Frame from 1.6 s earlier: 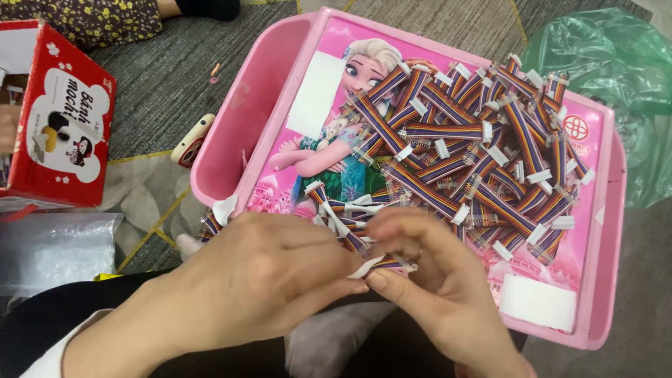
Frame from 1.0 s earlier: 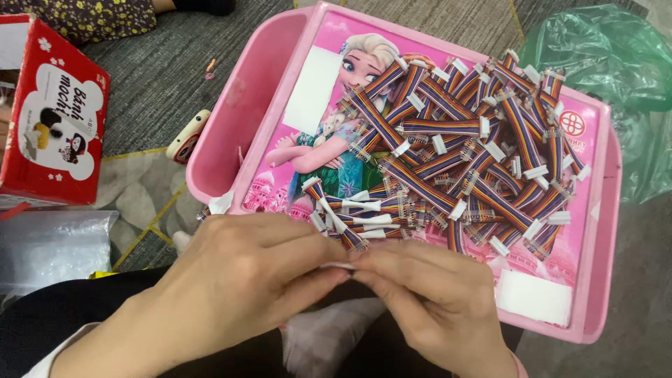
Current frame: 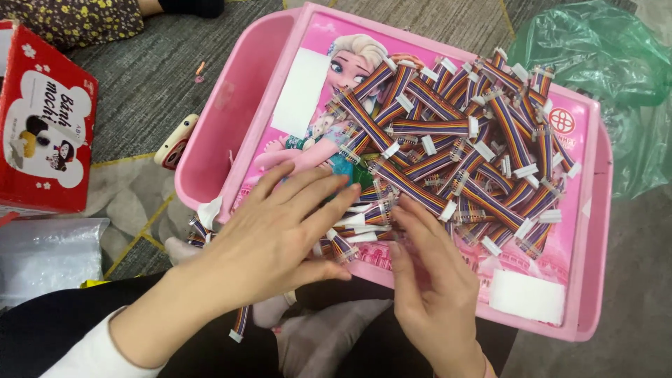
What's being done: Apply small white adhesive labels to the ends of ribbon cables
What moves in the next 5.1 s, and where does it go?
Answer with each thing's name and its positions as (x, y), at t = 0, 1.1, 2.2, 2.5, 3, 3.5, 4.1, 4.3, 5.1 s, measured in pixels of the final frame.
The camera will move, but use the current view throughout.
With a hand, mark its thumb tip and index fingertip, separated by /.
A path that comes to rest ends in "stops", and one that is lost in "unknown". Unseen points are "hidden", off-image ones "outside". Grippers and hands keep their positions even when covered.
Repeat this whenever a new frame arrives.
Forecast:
bunch of white-wrapped ribbon cables: (352, 220) (49, 85) hidden hidden hidden hidden hidden hidden hidden
pile of rainbow ribbon cables: (464, 147) (464, 147) (464, 147) (464, 147) (436, 163) (447, 168) stops
rainbow ribbon cable: hidden hidden hidden hidden hidden hidden (324, 273) (317, 291) (328, 238)
left hand: (350, 274)/(354, 190) (100, 132)/(95, 110) (324, 192)/(344, 168) (352, 204)/(365, 190) (375, 143)/(369, 111) (275, 182)/(295, 119) (285, 285)/(296, 238) (287, 270)/(301, 235) (284, 106)/(293, 93)
right hand: (395, 251)/(395, 216) (426, 256)/(436, 221) (366, 252)/(363, 218) (389, 249)/(391, 207) (534, 165)/(524, 157) (553, 131)/(534, 119) (331, 295)/(320, 280) (330, 288)/(304, 288) (336, 259)/(325, 252)

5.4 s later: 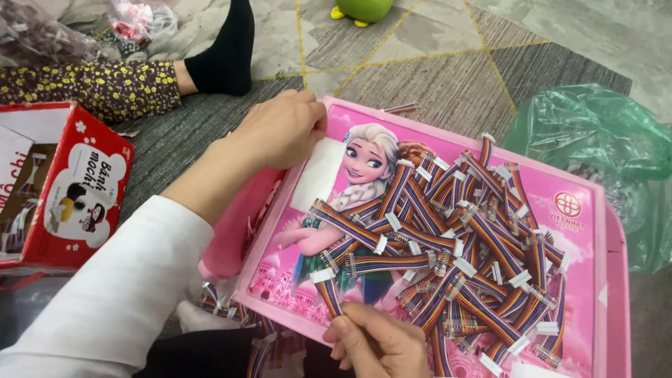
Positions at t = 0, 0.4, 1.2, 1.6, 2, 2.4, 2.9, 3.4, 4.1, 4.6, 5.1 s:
rainbow ribbon cable: (333, 302) (360, 287) (350, 281) (350, 282) (348, 279) (344, 284) (362, 283) (336, 304) (309, 308) (287, 363) outside
small white adhesive label: hidden hidden hidden hidden hidden (307, 205) (322, 347) (298, 359) (293, 331) (303, 347) outside
left hand: (314, 135)/(312, 136) (329, 239)/(317, 232) (296, 179)/(298, 174) (294, 177)/(295, 172) (316, 228)/(309, 221) (301, 187)/(296, 181) (309, 332)/(302, 312) (305, 336)/(314, 331) (325, 316)/(310, 331) outside/(325, 345) outside/(310, 377)
right hand: (342, 326)/(336, 313) (358, 311)/(347, 297) (359, 303)/(351, 292) (356, 302)/(349, 289) (357, 298)/(351, 279) (348, 290)/(342, 274) (362, 297)/(344, 289) (356, 319)/(340, 304) (342, 338)/(341, 316) (331, 365)/(330, 354) (333, 377)/(338, 372)

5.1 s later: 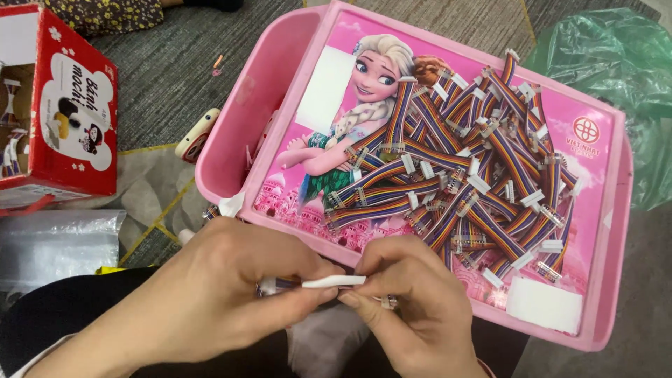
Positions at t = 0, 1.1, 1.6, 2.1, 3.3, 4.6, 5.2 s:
rainbow ribbon cable: (331, 286) (330, 289) (447, 295) hidden (550, 270) stops
small white adhesive label: (334, 281) (328, 289) (455, 296) hidden (550, 270) stops
rainbow ribbon cable: hidden hidden hidden (410, 205) (389, 236) (358, 255) (375, 233)
left hand: (321, 302)/(333, 294) (322, 300)/(320, 287) (412, 310)/(411, 267) (408, 248)/(397, 254) (380, 268)/(385, 193) (355, 222)/(367, 202) (326, 61)/(326, 56)
right hand: (352, 299)/(359, 293) (349, 302)/(344, 282) (453, 315)/(456, 301) (530, 282)/(549, 258) (395, 279)/(374, 252) (365, 283)/(339, 287) (380, 253)/(370, 243)

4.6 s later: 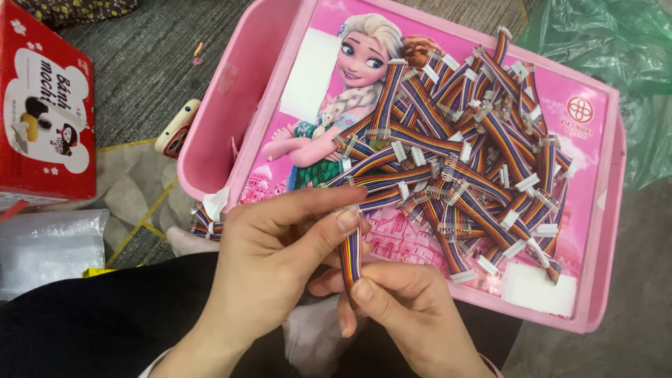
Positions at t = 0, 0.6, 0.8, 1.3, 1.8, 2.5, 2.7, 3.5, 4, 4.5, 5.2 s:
rainbow ribbon cable: (352, 257) (370, 229) (371, 227) (365, 225) (383, 190) (344, 175) (345, 174) (329, 186) (313, 192) (337, 217) (315, 308)
strip of white adhesive labels: (310, 75) (310, 75) (310, 75) (334, 80) (340, 136) (289, 195) stops
small white adhesive label: hidden hidden hidden hidden hidden hidden hidden hidden hidden (297, 277) (270, 298)
left hand: (347, 223)/(360, 200) (313, 45)/(313, 39) (326, 46)/(320, 43) (324, 61)/(321, 56) (281, 84)/outside (287, 157)/(284, 124) (286, 164)/(282, 132) (283, 207)/(278, 193) (290, 217)/(279, 210) (297, 292)/(275, 263) (313, 335)/(300, 208)
right hand: (359, 286)/(333, 290) (375, 251)/(365, 240) (373, 249)/(365, 244) (371, 251)/(363, 240) (380, 225)/(365, 222) (351, 202)/(350, 189) (353, 201)/(350, 185) (338, 207)/(328, 184) (327, 212)/(311, 186) (345, 243)/(331, 239) (332, 340)/(315, 341)

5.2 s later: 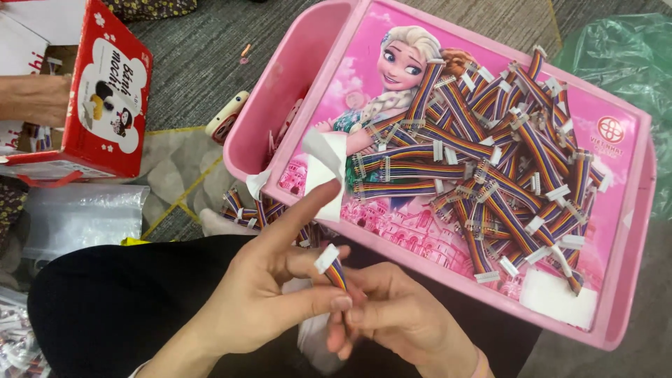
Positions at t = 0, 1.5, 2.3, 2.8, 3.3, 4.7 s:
rainbow ribbon cable: (562, 262) (562, 262) (562, 262) (562, 262) (562, 262) (558, 278)
small white adhesive label: (562, 262) (562, 262) (562, 262) (562, 262) (562, 262) (554, 273)
rainbow ribbon cable: (339, 281) (349, 256) (336, 284) (358, 303) (349, 294) (352, 104)
small white adhesive label: (302, 265) (334, 260) (348, 264) (359, 302) (353, 296) (354, 102)
left hand: (337, 301)/(333, 190) (353, 265)/(339, 277) (332, 319)/(356, 291) (349, 324)/(335, 311) (343, 306)/(351, 282) (347, 116)/(351, 93)
right hand: (352, 313)/(335, 314) (365, 287)/(347, 257) (359, 303)/(362, 291) (377, 313)/(369, 299) (371, 312)/(367, 298) (546, 281)/(559, 268)

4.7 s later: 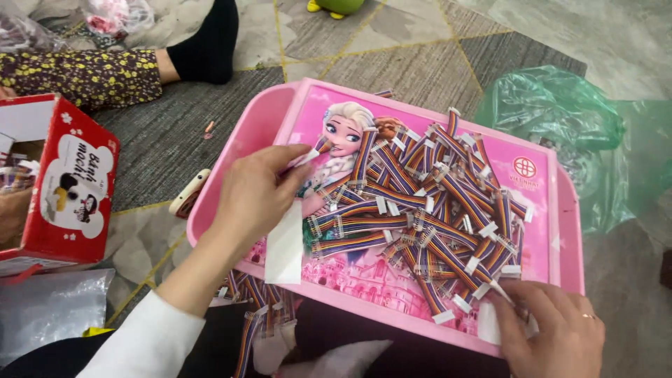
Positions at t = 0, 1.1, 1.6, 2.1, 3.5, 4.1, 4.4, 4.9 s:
rainbow ribbon cable: (506, 297) (306, 143) stops
small white adhesive label: (502, 293) (306, 143) stops
rainbow ribbon cable: (304, 160) (324, 159) stops
small white adhesive label: (306, 159) (324, 159) stops
rainbow ribbon cable: hidden hidden (351, 271) (330, 295) (353, 272) (352, 256) (336, 245) (301, 222)
left hand: (300, 171)/(302, 151) (369, 205)/(367, 191) (333, 273)/(352, 236) (321, 269)/(336, 241) (271, 261)/(273, 246) (280, 243)/(276, 236) (278, 241)/(269, 234) (313, 332)/(312, 323)
right hand: (500, 301)/(508, 287) (356, 290)/(347, 275) (361, 290)/(350, 297) (335, 310)/(309, 324) (357, 298)/(345, 296) (359, 278)/(354, 262) (344, 263)/(338, 246) (313, 241)/(307, 234)

